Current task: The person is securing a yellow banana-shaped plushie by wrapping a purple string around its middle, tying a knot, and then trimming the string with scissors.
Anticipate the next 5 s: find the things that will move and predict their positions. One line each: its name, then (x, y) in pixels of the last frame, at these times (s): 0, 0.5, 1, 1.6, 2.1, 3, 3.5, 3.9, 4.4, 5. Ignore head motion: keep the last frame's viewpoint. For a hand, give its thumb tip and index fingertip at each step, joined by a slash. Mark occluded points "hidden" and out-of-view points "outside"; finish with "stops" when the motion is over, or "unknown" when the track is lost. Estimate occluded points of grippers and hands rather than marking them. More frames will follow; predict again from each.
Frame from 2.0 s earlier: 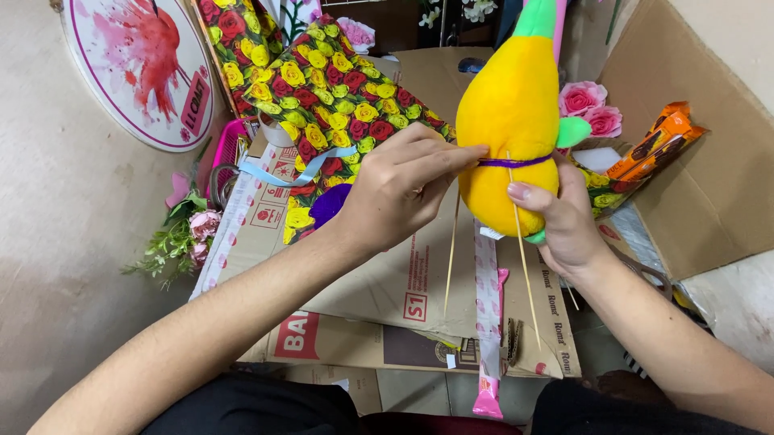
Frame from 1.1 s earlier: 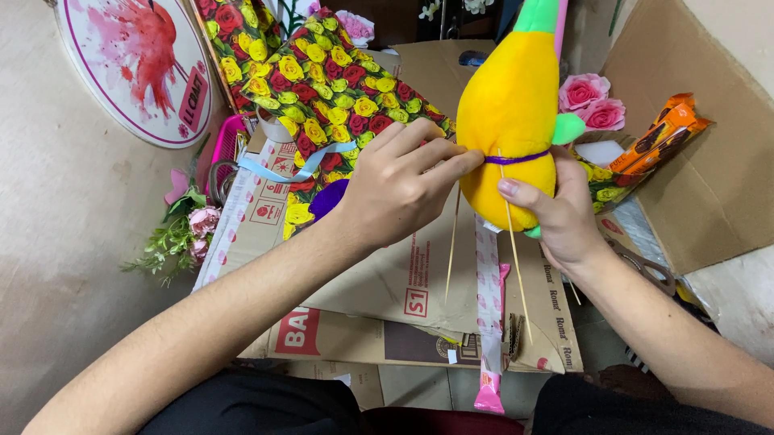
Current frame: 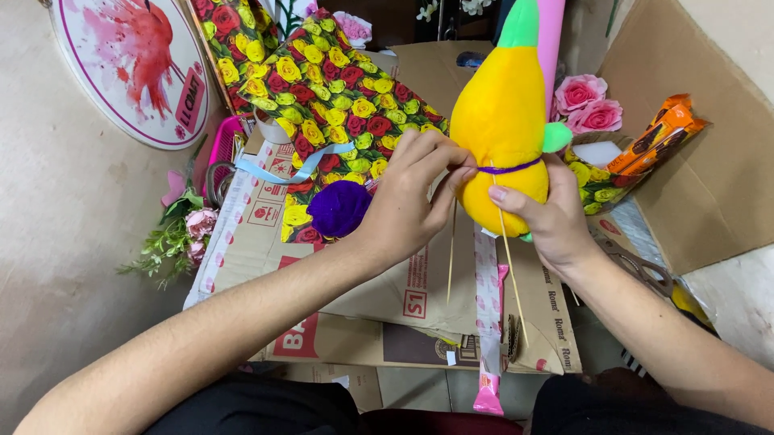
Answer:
yellow banana plushie with skewers: (501, 133) (510, 129) (508, 130) (508, 129) (505, 136) (506, 133) (481, 119) (479, 122) (468, 119) (483, 125)
left hand: (471, 166)/(476, 167) (480, 179)/(488, 165) (473, 169)/(480, 159) (466, 164)/(468, 156) (475, 170)/(477, 161) (484, 191)/(470, 138) (469, 184)/(434, 123) (469, 183)/(436, 119) (460, 175)/(427, 119) (453, 169)/(440, 117)
right hand: (485, 185)/(493, 152) (501, 174)/(508, 146) (495, 180)/(504, 146) (502, 179)/(506, 143) (497, 175)/(503, 149) (528, 173)/(500, 150) (501, 168)/(537, 118) (482, 171)/(485, 160) (490, 172)/(505, 115) (502, 167)/(516, 109)

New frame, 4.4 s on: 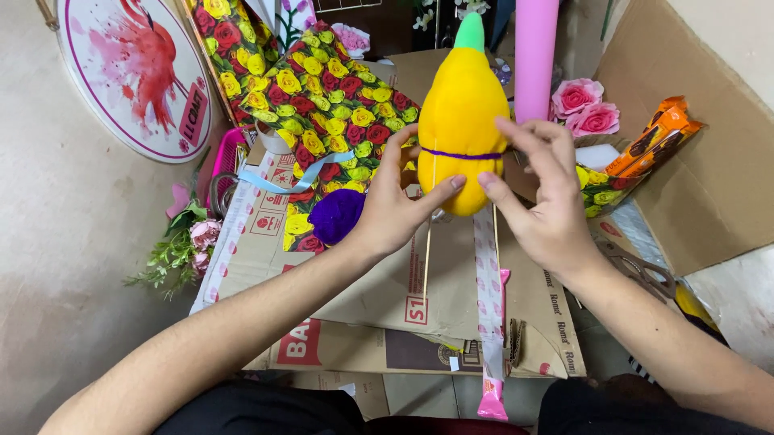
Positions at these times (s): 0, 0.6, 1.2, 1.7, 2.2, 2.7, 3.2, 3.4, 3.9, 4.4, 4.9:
yellow banana plushie with skewers: (463, 127) (479, 131) (455, 130) (449, 135) (439, 150) (451, 137) (439, 158) (426, 156) (451, 145) (477, 147) (474, 149)
left hand: (457, 181)/(424, 127) (450, 176)/(437, 124) (457, 185)/(421, 125) (459, 191)/(440, 143) (473, 204)/(450, 151) (456, 188)/(439, 149) (460, 203)/(455, 166) (462, 203)/(454, 160) (437, 175)/(423, 139) (464, 190)/(446, 145) (448, 180)/(438, 161)
right hand: (486, 178)/(499, 122) (498, 172)/(510, 115) (493, 159)/(520, 146) (488, 179)/(496, 166) (489, 166)/(496, 157) (477, 174)/(496, 140) (488, 160)/(488, 149) (492, 161)/(482, 157) (450, 205)/(470, 167) (464, 184)/(465, 153) (470, 176)/(471, 146)

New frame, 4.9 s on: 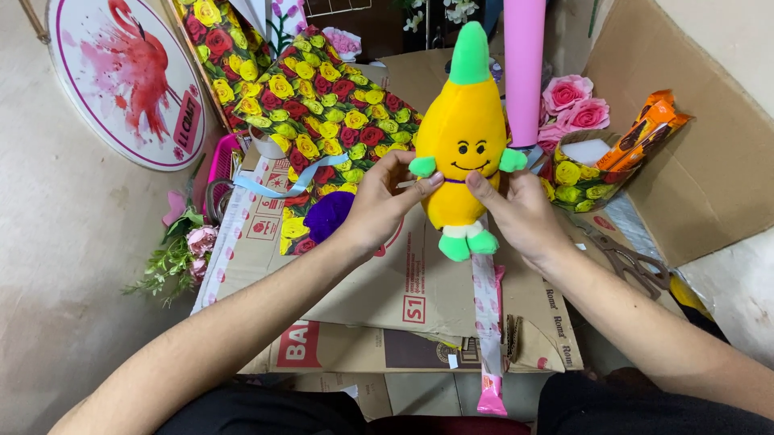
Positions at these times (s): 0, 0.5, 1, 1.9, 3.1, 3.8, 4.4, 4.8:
yellow banana plushie with skewers: (462, 147) (459, 146) (481, 150) (477, 189) (495, 190) stops
purple yarn ball: (331, 216) (331, 216) (331, 216) (356, 214) (489, 257) (490, 260) (485, 253) (473, 233)
black-handled scissors: hidden hidden hidden hidden hidden (545, 221) (547, 222) (562, 221)
left hand: (439, 179)/(429, 160) (434, 170)/(415, 147) (454, 171)/(432, 147) (349, 235)/(349, 197) (482, 283)/(519, 232) (484, 286)/(520, 235) (490, 285)/(491, 218) (492, 232)/(478, 211)
right hand: (460, 174)/(460, 145) (460, 171)/(467, 149) (473, 173)/(480, 142) (496, 194)/(522, 200) (551, 251)/(551, 246) (546, 232)/(539, 218) (549, 228)/(559, 222) (593, 209)/(587, 197)

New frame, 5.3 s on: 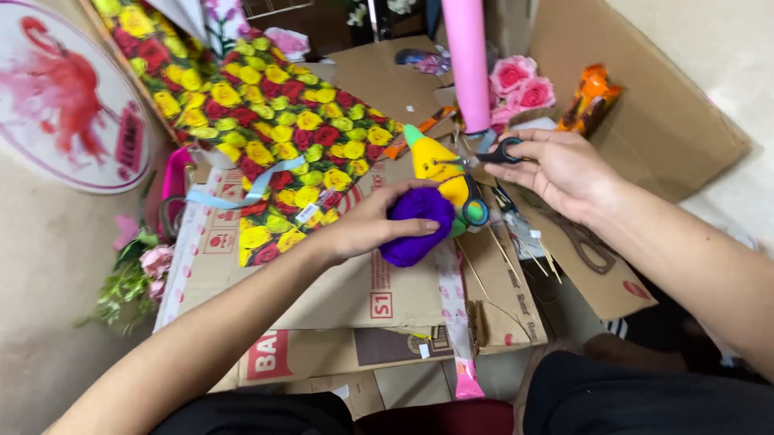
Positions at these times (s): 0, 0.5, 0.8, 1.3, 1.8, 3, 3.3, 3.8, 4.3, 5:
purple yarn ball: (417, 225) (391, 208) (392, 226) (387, 211) (377, 197) (367, 188) (365, 185) (370, 186) (403, 165) (405, 170)
black-handled scissors: (478, 169) (426, 176) (432, 173) (436, 130) (433, 131) (416, 134) (407, 144) (413, 134) (421, 116) (415, 119)
left hand: (438, 230)/(438, 187) (414, 192)/(409, 174) (410, 217)/(411, 182) (398, 235)/(394, 161) (397, 223)/(386, 162) (395, 216)/(368, 151) (393, 214)/(367, 151) (393, 215)/(364, 147) (396, 215)/(378, 142) (395, 198)/(382, 134)
right hand: (509, 146)/(499, 138) (442, 179)/(432, 168) (469, 153)/(434, 155) (439, 150)/(457, 152) (449, 125)/(438, 128) (425, 153)/(416, 146) (409, 178)/(406, 161) (405, 179)/(399, 143) (431, 133)/(414, 127) (417, 137)/(407, 132)

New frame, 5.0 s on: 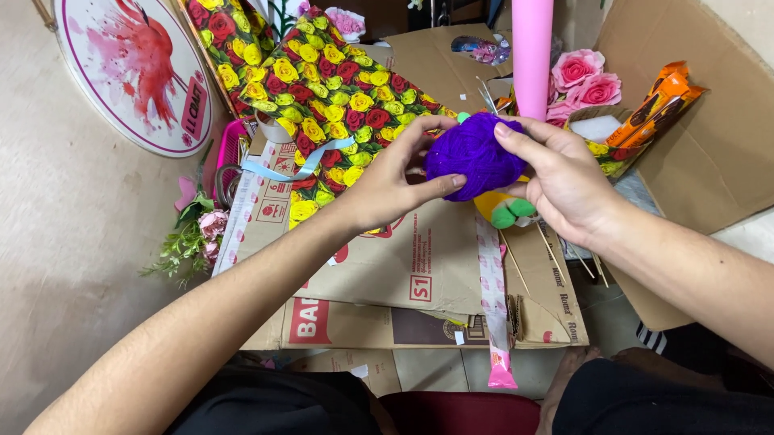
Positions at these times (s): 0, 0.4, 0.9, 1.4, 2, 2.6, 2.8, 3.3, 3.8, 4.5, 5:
purple yarn ball: (476, 156) (481, 157) (481, 159) (496, 168) (420, 208) (496, 283) (504, 287) (478, 270) (355, 145) (376, 178) (406, 147)
black-handled scissors: (495, 106) (503, 112) (503, 111) (481, 117) (459, 123) (461, 166) (470, 167) (480, 160) (470, 130) (499, 114) (490, 93)
length of purple yarn: hidden hidden hidden (425, 109) (371, 88) (430, 166) (470, 193) (475, 200) (426, 146) (450, 131) (452, 107)
left hand: (465, 182)/(458, 118) (473, 158)/(470, 152) (456, 131)/(459, 127) (422, 90)/(424, 95) (363, 79)/(365, 84) (375, 92)/(377, 95) (510, 304)/(533, 245) (472, 289)/(496, 256) (365, 177)/(383, 149) (384, 168)/(389, 138) (438, 172)/(425, 129)
right hand: (496, 124)/(482, 119) (495, 130)/(492, 122) (500, 132)/(496, 125) (522, 156)/(522, 144) (469, 161)/(464, 147) (440, 180)/(443, 169) (455, 180)/(454, 170) (468, 178)/(466, 170) (458, 144)/(451, 137) (488, 126)/(484, 119) (474, 103)/(471, 101)

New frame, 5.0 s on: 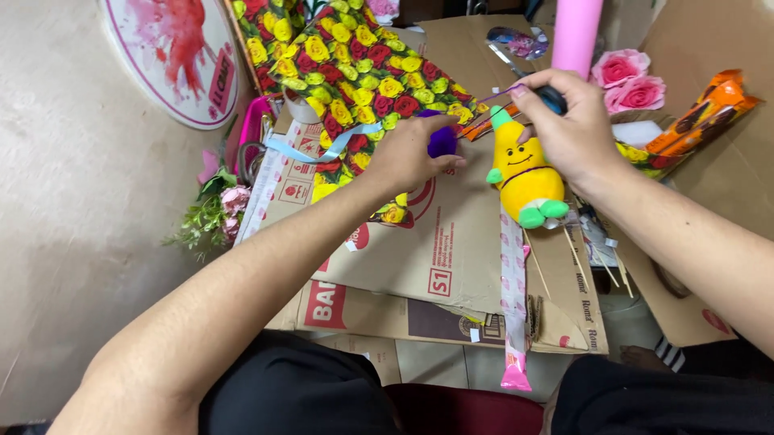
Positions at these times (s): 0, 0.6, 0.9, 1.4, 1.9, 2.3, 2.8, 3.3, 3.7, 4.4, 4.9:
black-handled scissors: (532, 85) (516, 97) (530, 105) (473, 149) (442, 139) (419, 143) (429, 138) (451, 160) (469, 176) (589, 165) (614, 244)
length of purple yarn: (490, 97) (471, 90) (443, 89) (445, 66) (443, 75) (443, 76) (416, 62) (387, 100) (422, 146) (450, 192) (483, 204)
left hand: (466, 164)/(456, 119) (457, 110)/(457, 106) (440, 93)/(447, 87) (441, 70)/(445, 70) (438, 81)/(442, 77) (437, 84)/(442, 77) (411, 68)/(417, 58) (387, 95)/(394, 101) (424, 147)/(429, 145) (474, 180)/(471, 182) (507, 201)/(507, 199)
right hand: (514, 94)/(510, 92) (546, 88)/(505, 78) (543, 120)/(536, 92) (469, 177)/(477, 130) (429, 170)/(455, 154) (410, 159)/(427, 147) (437, 159)/(443, 146) (448, 191)/(455, 158) (473, 211)/(471, 171) (580, 187)/(599, 170) (612, 251)/(623, 234)

